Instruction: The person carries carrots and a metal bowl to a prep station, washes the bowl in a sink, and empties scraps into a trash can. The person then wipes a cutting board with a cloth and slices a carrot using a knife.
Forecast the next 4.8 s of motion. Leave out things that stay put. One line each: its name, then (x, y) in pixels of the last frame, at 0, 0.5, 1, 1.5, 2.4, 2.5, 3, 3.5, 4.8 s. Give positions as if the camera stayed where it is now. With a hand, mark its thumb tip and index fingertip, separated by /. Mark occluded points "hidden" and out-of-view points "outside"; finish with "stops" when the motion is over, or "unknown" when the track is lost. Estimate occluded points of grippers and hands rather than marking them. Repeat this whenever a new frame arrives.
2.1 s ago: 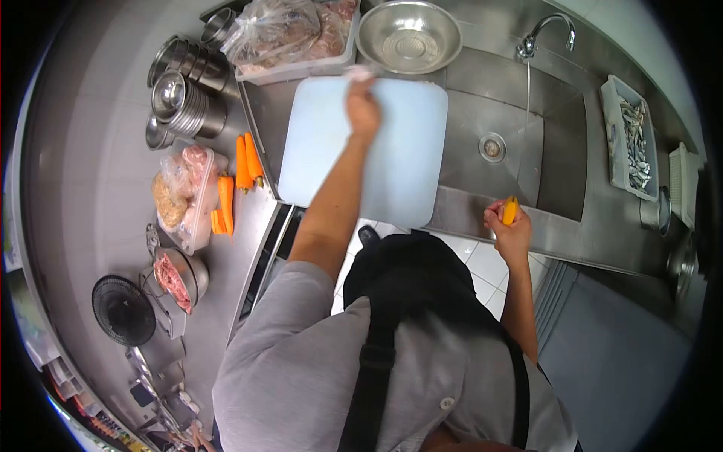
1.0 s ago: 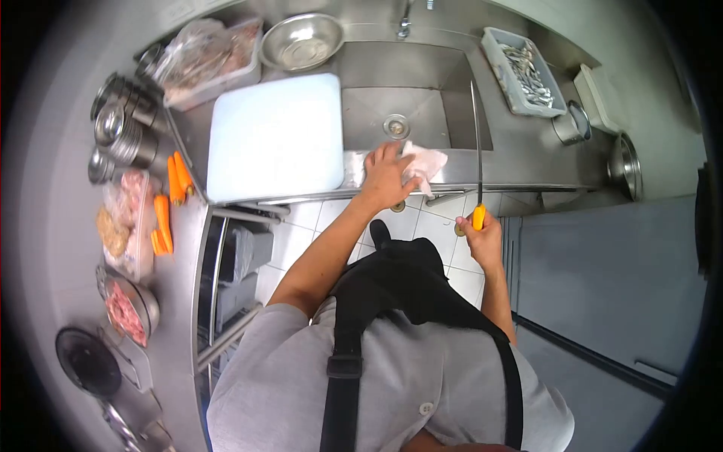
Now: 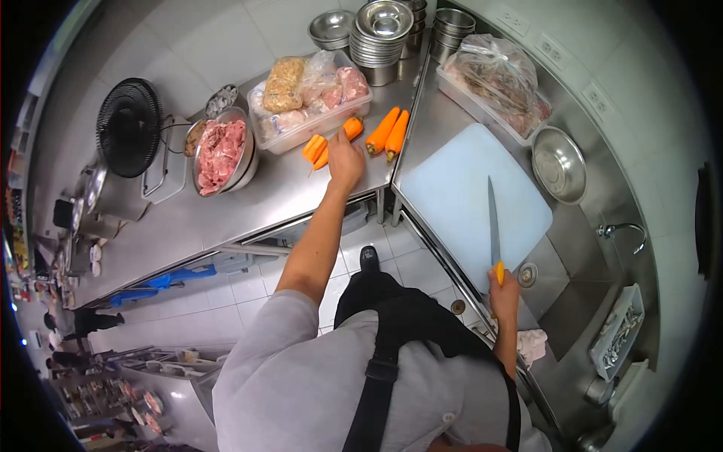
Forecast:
yellow-handled knife: (495, 237) (498, 230) (520, 226) (512, 228) (498, 198) (499, 197) (515, 212) (517, 209) (525, 225)
large peeled carrot: (340, 138) (369, 132) (470, 200) (471, 201) (480, 196) (483, 194) (466, 192) (477, 192) (456, 182)
left hand: (357, 145)/(347, 130) (381, 140)/(374, 116) (477, 210)/(485, 189) (478, 210)/(485, 187) (478, 208)/(479, 187) (483, 205)/(482, 185) (453, 201)/(455, 183) (461, 197)/(467, 178) (441, 220)/(439, 210)
right hand: (494, 270)/(497, 275) (494, 258)/(502, 253) (517, 260)/(522, 258) (514, 266)/(518, 265) (497, 227)/(503, 226) (500, 226)/(505, 224) (515, 244)/(520, 244) (515, 242)/(519, 243) (519, 252)/(522, 255)

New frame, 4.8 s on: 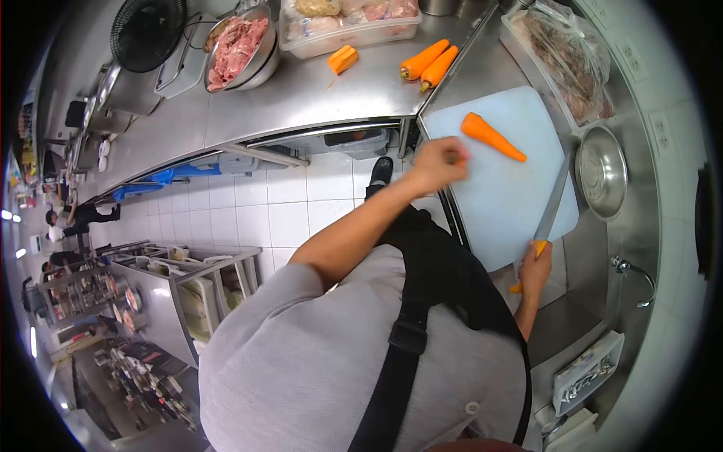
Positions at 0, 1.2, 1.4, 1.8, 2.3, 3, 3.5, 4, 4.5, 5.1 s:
yellow-handled knife: (549, 217) (550, 217) (551, 213) (551, 214) (551, 214) (552, 215) (551, 212) (552, 217) (549, 213) (524, 204)
large peeled carrot: (491, 137) (497, 144) (497, 148) (495, 149) (489, 137) (489, 137) (489, 137) (497, 143) (497, 161) (496, 179)
left hand: (462, 173)/(463, 161) (478, 137)/(482, 120) (479, 142)/(481, 128) (480, 129)/(476, 123) (423, 119)/(420, 122) (415, 139)/(413, 143) (394, 137)/(397, 139) (498, 148)/(499, 122) (500, 179)/(520, 166) (505, 198)/(519, 187)
right hand: (533, 243)/(534, 247) (533, 243)/(541, 243) (533, 242)/(540, 244) (534, 242)/(542, 243) (534, 241)/(543, 241) (534, 241)/(543, 241) (534, 243)/(542, 243) (534, 245)/(543, 245) (535, 244)/(537, 247) (518, 241)/(522, 242)

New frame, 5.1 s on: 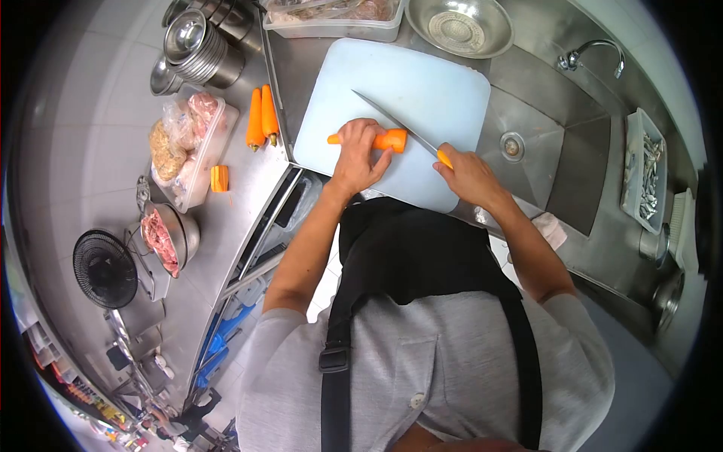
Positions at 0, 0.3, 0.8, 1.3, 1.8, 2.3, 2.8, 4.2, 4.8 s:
yellow-handled knife: (411, 133) (410, 120) (402, 126) (403, 121) (412, 125) (415, 127) (392, 115) (403, 120) (398, 117)
large peeled carrot: (376, 140) (374, 127) stops
left hand: (389, 150)/(385, 131) (381, 144)/(382, 126) (375, 142)/(378, 121) (379, 138)/(377, 117) (370, 129)/(377, 117) stops
right hand: (438, 165)/(446, 159) (434, 159)/(441, 152) (428, 159)/(437, 153) (428, 154)/(438, 151) (445, 160)/(457, 159) (450, 163)/(462, 157) (416, 145)/(429, 140) (436, 156)/(453, 152) (426, 152)/(441, 146)

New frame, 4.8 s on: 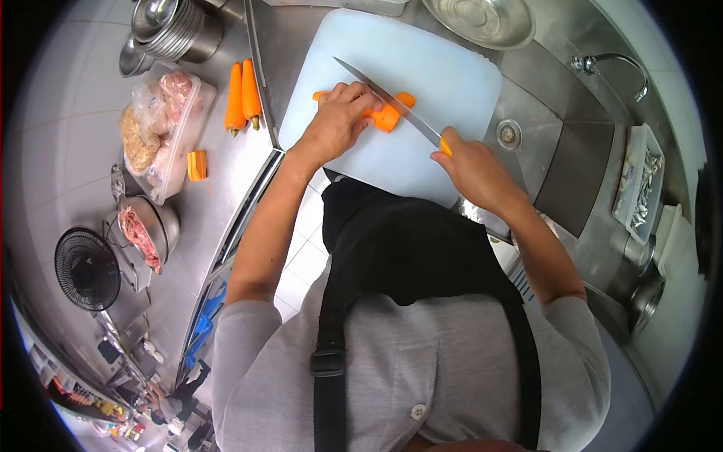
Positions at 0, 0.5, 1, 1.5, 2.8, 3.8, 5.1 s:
yellow-handled knife: (404, 112) (396, 109) (392, 107) (388, 108) (389, 111) (384, 112) (385, 117)
left hand: (365, 122)/(378, 108) (366, 122)/(378, 108) (365, 122)/(376, 109) (366, 122)/(376, 108) (365, 124)/(372, 110) (364, 123)/(368, 112) (362, 121)/(363, 113)
right hand: (434, 155)/(451, 149) (424, 151)/(439, 144) (416, 147)/(431, 141) (413, 151)/(426, 143) (413, 158)/(427, 150) (408, 152)/(420, 144) (412, 162)/(427, 154)

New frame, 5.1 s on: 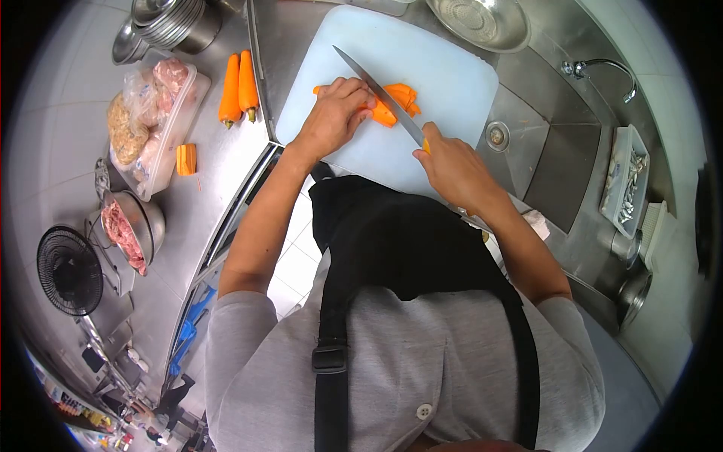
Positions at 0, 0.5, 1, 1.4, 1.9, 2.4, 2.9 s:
yellow-handled knife: (393, 108) (380, 102) (390, 107) (378, 102) (388, 108) (377, 103) (388, 110)
right hand: (420, 153)/(433, 147) (400, 144)/(410, 131) (415, 153)/(425, 142) (400, 145)/(408, 131) (412, 151)/(424, 140) (401, 147)/(410, 132) (412, 152)/(424, 143)

